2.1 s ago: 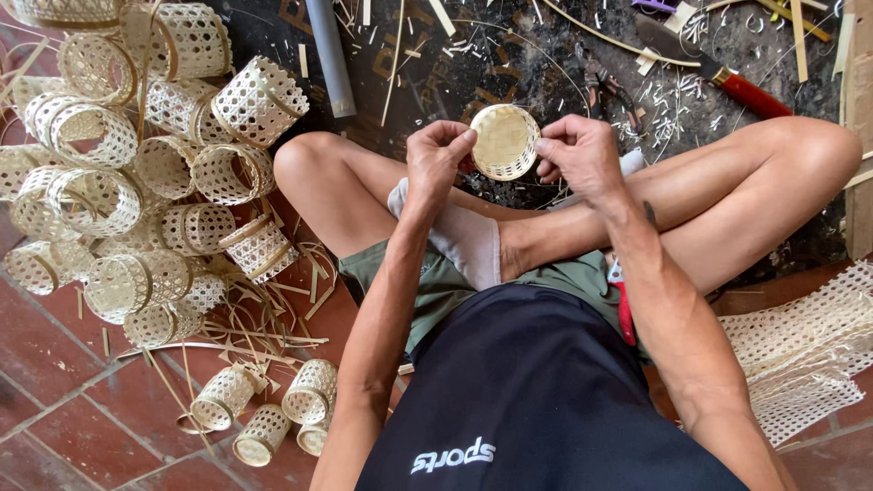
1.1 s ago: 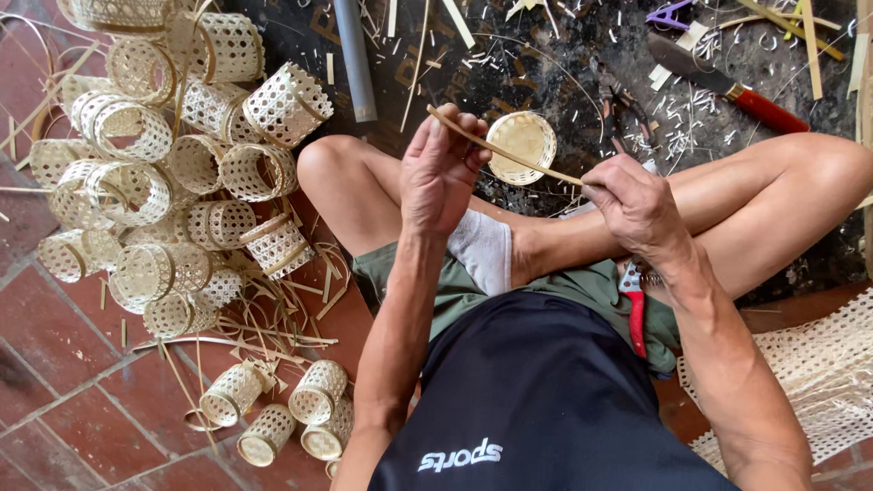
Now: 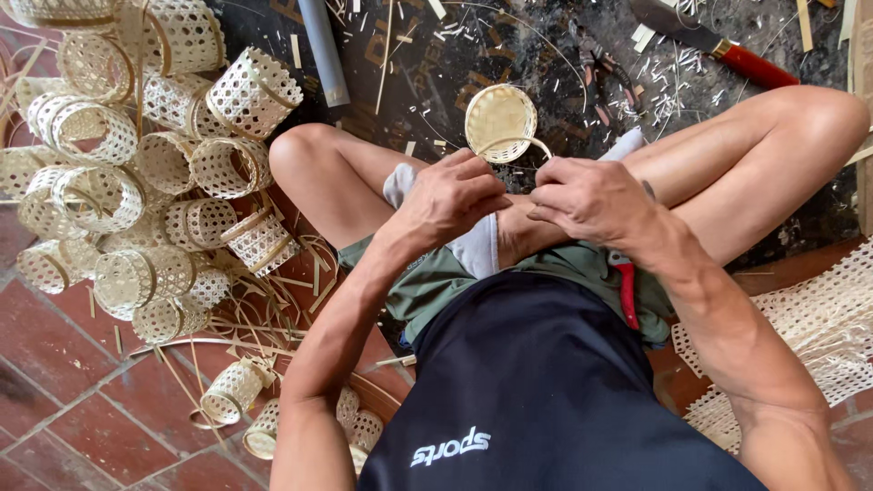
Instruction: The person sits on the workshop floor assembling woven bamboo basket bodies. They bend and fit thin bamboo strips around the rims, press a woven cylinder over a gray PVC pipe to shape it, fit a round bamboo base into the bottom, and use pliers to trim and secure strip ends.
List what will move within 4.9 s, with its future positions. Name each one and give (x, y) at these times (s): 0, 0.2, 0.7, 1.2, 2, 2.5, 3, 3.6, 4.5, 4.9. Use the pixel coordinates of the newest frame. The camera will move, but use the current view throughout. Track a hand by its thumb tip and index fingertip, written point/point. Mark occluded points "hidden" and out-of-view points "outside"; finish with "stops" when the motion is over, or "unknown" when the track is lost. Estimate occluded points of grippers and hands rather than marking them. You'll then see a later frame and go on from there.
small woven bamboo basket: (501, 123) (501, 123) (501, 123) (501, 123) (478, 152) (475, 131) (476, 103) (490, 119) (505, 136) (505, 136)
gray PVC pipe: (323, 46) (323, 46) (323, 46) (323, 46) (323, 46) (323, 46) (323, 46) (323, 46) (323, 46) (346, 44)
left hand: (505, 208)/(498, 196) (506, 176)/(495, 168) (489, 151)/(475, 152) (486, 156)/(478, 143) (461, 191)/(460, 170) (460, 181)/(455, 177) (465, 153)/(460, 148) (469, 158)/(466, 161) (427, 118)/(415, 99) (363, 73)/(339, 52)
right hand: (533, 212)/(539, 200) (517, 209)/(526, 195) (507, 187)/(512, 174) (488, 170)/(492, 161) (496, 176)/(492, 171) (498, 182)/(490, 168) (491, 146)/(490, 140) (494, 148)/(499, 148) (666, 55)/(659, 48) (591, 90)/(587, 76)

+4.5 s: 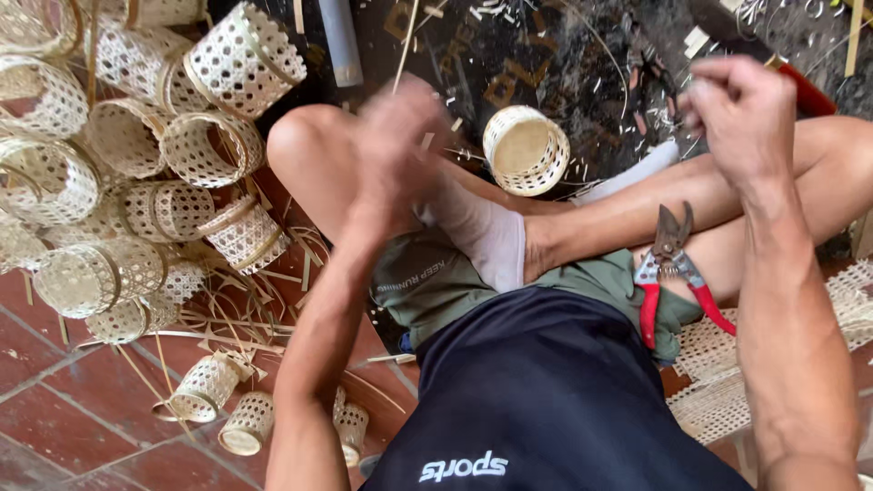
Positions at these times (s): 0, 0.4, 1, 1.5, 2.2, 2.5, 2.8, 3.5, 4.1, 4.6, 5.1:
small woven bamboo basket: (525, 150) (525, 150) (519, 148) (532, 143) (528, 148) (526, 148) (525, 149) (537, 136) (538, 130) (540, 125) (533, 133)
gray PVC pipe: (341, 38) (357, 32) (681, 202) (547, 182) (558, 172) (581, 172) (562, 159) (615, 194) (598, 185) (615, 167) (571, 154)
left hand: (442, 121)/(434, 102) (368, 58)/(341, 31) (501, 222)/(494, 128) (526, 202)/(519, 120) (522, 208)/(512, 124) (520, 212)/(508, 129) (521, 212)/(508, 130) (528, 192)/(510, 105) unknown
right hand: (695, 77)/(688, 68) (624, 113)/(618, 94) (668, 288)/(707, 224) (558, 239)/(594, 188) (563, 237)/(589, 185) (553, 241)/(584, 191) (548, 232)/(580, 186) (602, 215)/(654, 175) (572, 171)/(595, 130) (618, 168)/(650, 125) (557, 180)/(592, 136)

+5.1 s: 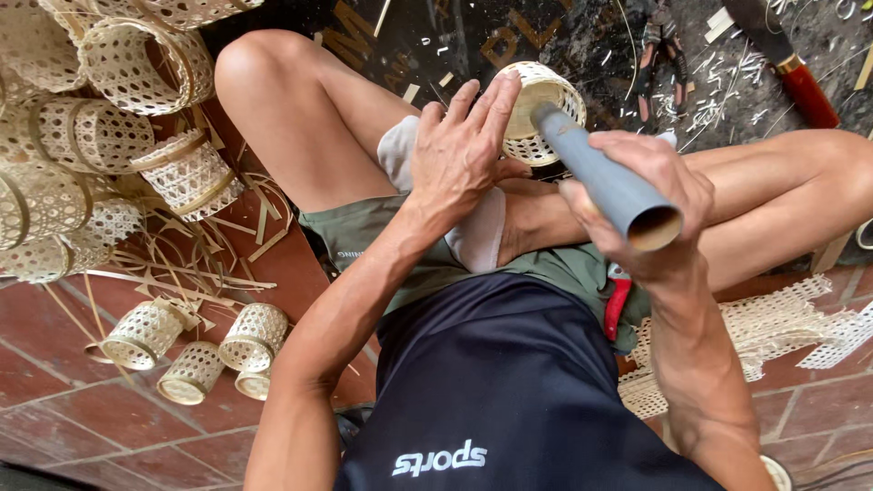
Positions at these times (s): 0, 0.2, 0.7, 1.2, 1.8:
gray PVC pipe: (600, 172) (646, 208) (595, 205) (579, 180) (748, 216)
left hand: (516, 173)/(507, 70) (517, 179)/(511, 79) (516, 183)/(506, 88) (509, 178)/(501, 83) (498, 162)/(508, 109)
right hand: (562, 179)/(612, 138) (591, 206)/(656, 172) (545, 202)/(588, 155) (522, 180)/(570, 134) (710, 240)/(753, 214)

